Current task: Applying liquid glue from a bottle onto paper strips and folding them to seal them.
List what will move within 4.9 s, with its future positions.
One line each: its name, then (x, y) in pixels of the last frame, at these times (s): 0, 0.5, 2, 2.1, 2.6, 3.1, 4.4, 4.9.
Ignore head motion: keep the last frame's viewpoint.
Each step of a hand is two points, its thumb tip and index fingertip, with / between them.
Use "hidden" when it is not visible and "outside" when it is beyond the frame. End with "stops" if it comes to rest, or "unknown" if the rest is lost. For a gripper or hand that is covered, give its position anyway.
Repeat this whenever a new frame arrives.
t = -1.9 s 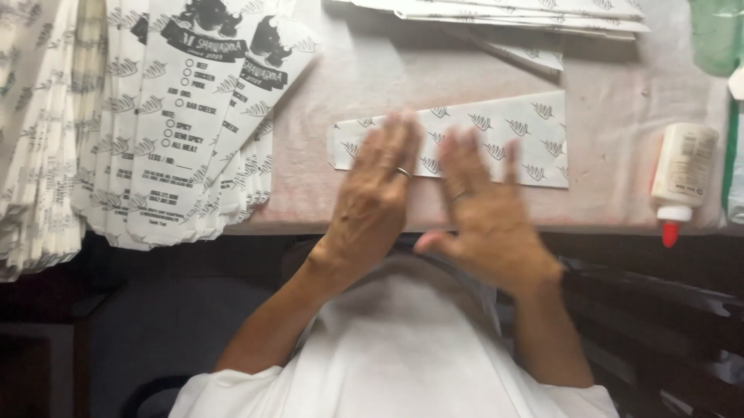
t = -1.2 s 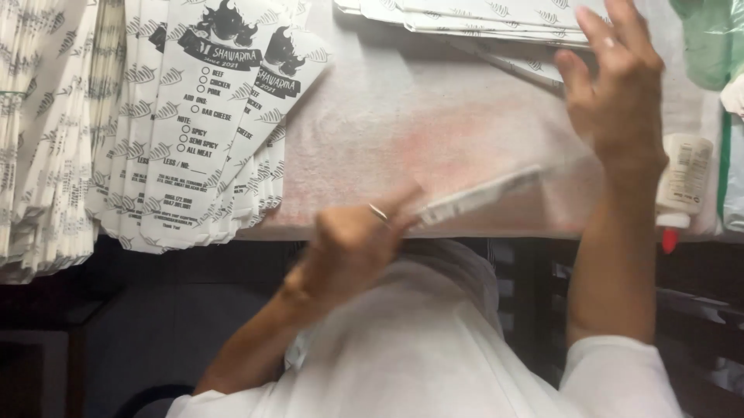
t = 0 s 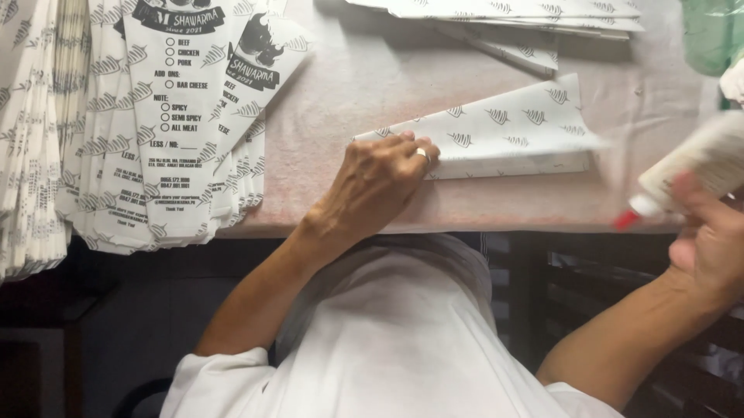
white glue bottle with red nozzle: (695, 165) (570, 174) (438, 162) (467, 155) (671, 171) (657, 174) stops
tapered printed paper sleeve: (482, 134) (490, 132) (470, 123) (467, 116) (453, 142) (457, 138) (454, 143) (450, 193)
left hand: (418, 152)/(422, 164) (431, 133)/(417, 140) (420, 115)/(417, 126) (421, 124)/(418, 134) (410, 169)/(409, 163) (406, 163)/(409, 168) (334, 172)/(356, 119) (417, 213)/(452, 198)
right hand: (676, 175)/(713, 152) (558, 179)/(613, 179) (435, 170)/(473, 157) (475, 162)/(519, 151) (687, 162)/(708, 151) (504, 170)/(505, 172) (473, 217)/(527, 119) (574, 126)/(603, 92)

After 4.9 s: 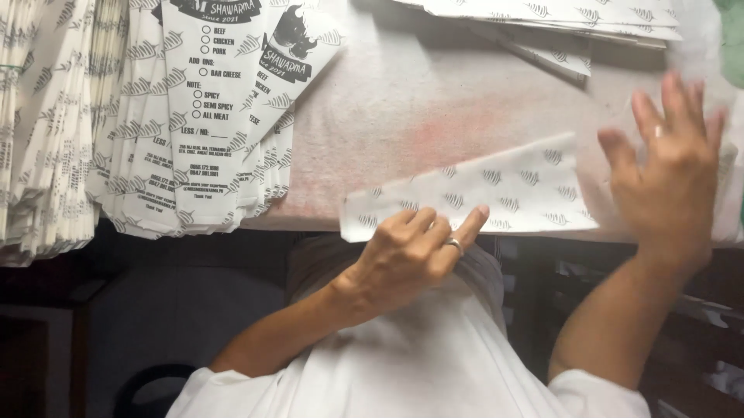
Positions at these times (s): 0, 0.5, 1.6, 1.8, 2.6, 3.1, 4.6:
white glue bottle with red nozzle: (693, 186) (693, 186) (656, 193) (578, 177) (707, 182) (490, 168) (684, 180)
tapered printed paper sleeve: (479, 195) (212, 95) (214, 103) stops
tapered printed paper sleeve: (564, 12) (528, 56) (505, 142) (514, 137) (518, 131) (503, 124) (493, 137)
left hand: (442, 213)/(480, 200) (181, 86)/(116, 47) (436, 141)/(428, 158) (440, 129)/(432, 136) (440, 120)/(431, 129) (433, 111)/(430, 116) (410, 215)/(427, 172)
right hand: (604, 133)/(636, 100) (559, 71)/(534, 62) (641, 194)/(739, 205) (563, 184)/(610, 181) (688, 177)/outside (483, 175)/(520, 159) (479, 235)/(500, 162)

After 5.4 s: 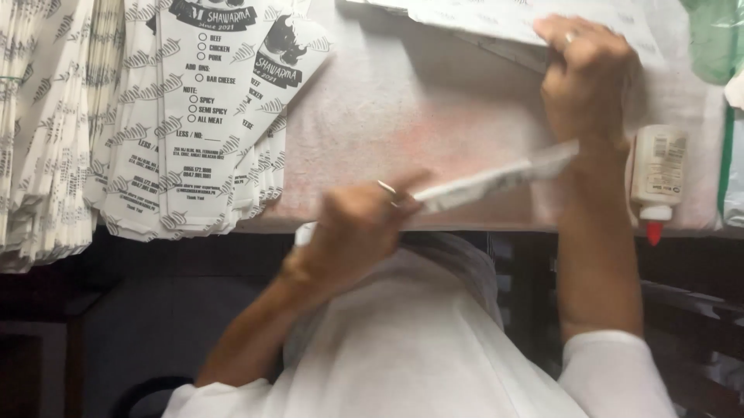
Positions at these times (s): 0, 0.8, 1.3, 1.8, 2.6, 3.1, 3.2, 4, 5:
white glue bottle with red nozzle: (659, 172) (669, 177) (584, 198) (696, 203) (561, 183) (453, 170) (579, 164) (664, 180) (664, 180)
tapered printed paper sleeve: (459, 192) (201, 110) stops
tapered printed paper sleeve: (523, 21) (474, 154) (486, 151) (491, 148) (491, 142) (492, 131) (486, 140) (477, 153) (473, 152)
left hand: (414, 198)/(416, 165) (426, 188)/(429, 164) (420, 155)/(408, 175) (432, 145)/(412, 156) (423, 133)/(417, 141) (418, 137)/(418, 145) (429, 167)/(420, 168) (419, 229)/(410, 157) (447, 237)/(439, 156)
right hand: (567, 50)/(531, 24) (642, 183)/(677, 169) (569, 207)/(641, 214) (684, 198)/outside (552, 192)/(611, 181) (440, 179)/(475, 156) (571, 179)/(612, 152) (489, 229)/(519, 162) (446, 222)/(452, 141)

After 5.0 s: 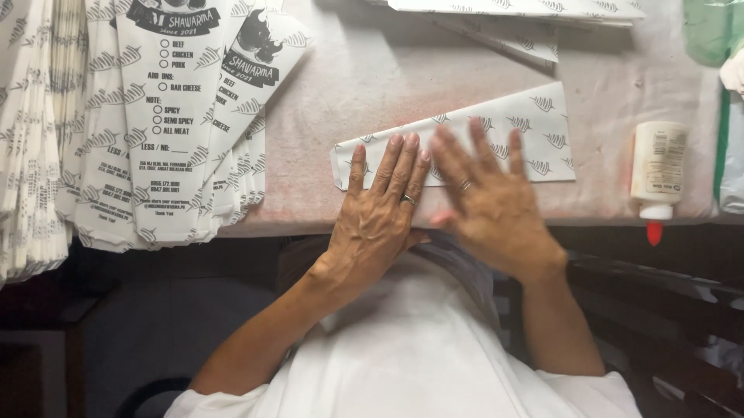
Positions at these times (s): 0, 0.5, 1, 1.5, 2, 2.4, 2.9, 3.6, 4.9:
white glue bottle with red nozzle: (658, 171) (658, 171) (658, 171) (658, 171) (659, 166) (660, 163) (662, 150) (654, 156) (709, 213)
tapered printed paper sleeve: (463, 144) (467, 144) (463, 138) (450, 169) (165, 113) (151, 115) stops
tapered printed paper sleeve: (535, 6) (535, 6) (535, 6) (524, 15) (471, 142) (471, 142) (471, 142) (471, 142) (462, 147)
left hand: (438, 233)/(426, 151) (525, 239)/(496, 124) (453, 234)/(383, 112) (387, 187)/(383, 146) (169, 98)/(117, 77) (387, 262)/(392, 235) (382, 225)/(390, 205) (356, 230)/(364, 218) (443, 202)/(438, 197)
right hand: (435, 220)/(439, 134) (516, 129)/(559, 66) (560, 71)/(603, 38) (536, 35)/(510, 10) (608, 148)/(634, 130) (641, 160)/(688, 138) (643, 157)/(682, 138) (638, 159)/(677, 135) (720, 211)/outside

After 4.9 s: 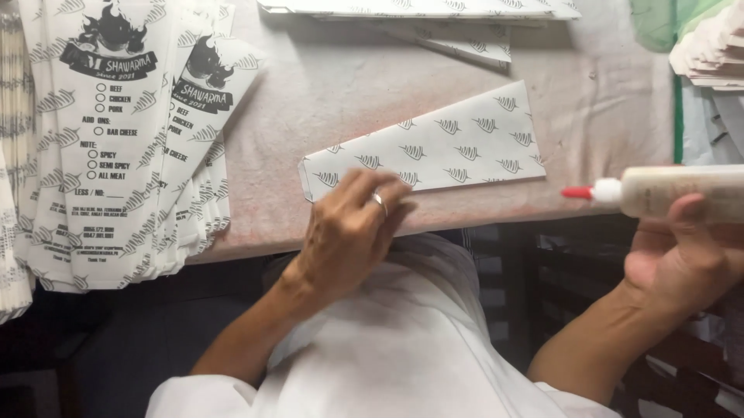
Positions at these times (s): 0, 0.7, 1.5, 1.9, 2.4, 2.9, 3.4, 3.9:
white glue bottle with red nozzle: (674, 193) (562, 186) (657, 173) (574, 167) (406, 175) (587, 141) (611, 154) (611, 154)
tapered printed paper sleeve: (432, 147) (434, 139) (454, 143) (455, 138) (452, 121) (444, 140) (434, 143) (429, 141)
left hand: (408, 207)/(404, 202) (385, 169)/(387, 175) (391, 137)/(373, 150) (386, 131)/(375, 142) (378, 116)/(334, 134) (389, 166)/(375, 177) (408, 218)/(407, 173) (366, 229)/(318, 152)
right hand: (685, 190)/(725, 172) (553, 192)/(614, 178) (652, 169)/(710, 157) (575, 169)/(642, 157) (413, 181)/(455, 172) (616, 139)/(629, 133) (478, 191)/(490, 148) (510, 198)/(553, 137)

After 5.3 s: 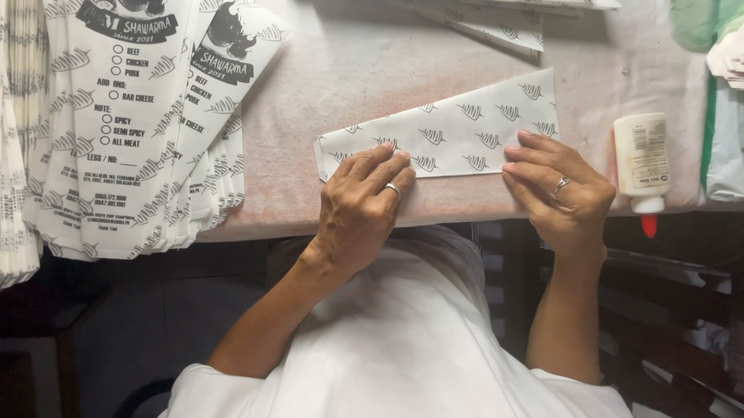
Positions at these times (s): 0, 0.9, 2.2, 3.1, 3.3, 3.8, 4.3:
white glue bottle with red nozzle: (643, 164) (643, 164) (643, 164) (642, 160) (660, 143) (523, 149) (670, 154)
tapered printed paper sleeve: (448, 134) (450, 128) (421, 192) (122, 113) stops
tapered printed paper sleeve: outside outside outside (427, 119) (428, 117) (448, 112) (453, 114)
left hand: (401, 170)/(407, 172) (479, 148)/(474, 95) (390, 196)/(398, 197) (378, 160)/(371, 141) (377, 147)/(369, 147) (371, 116)/(359, 126) (372, 117)/(360, 122)
right hand: (501, 168)/(508, 167) (479, 142)/(504, 71) (529, 19)/outside (645, 146)/(693, 130) (667, 143)/(695, 140) (524, 156)/(573, 145) (673, 153)/(741, 143)

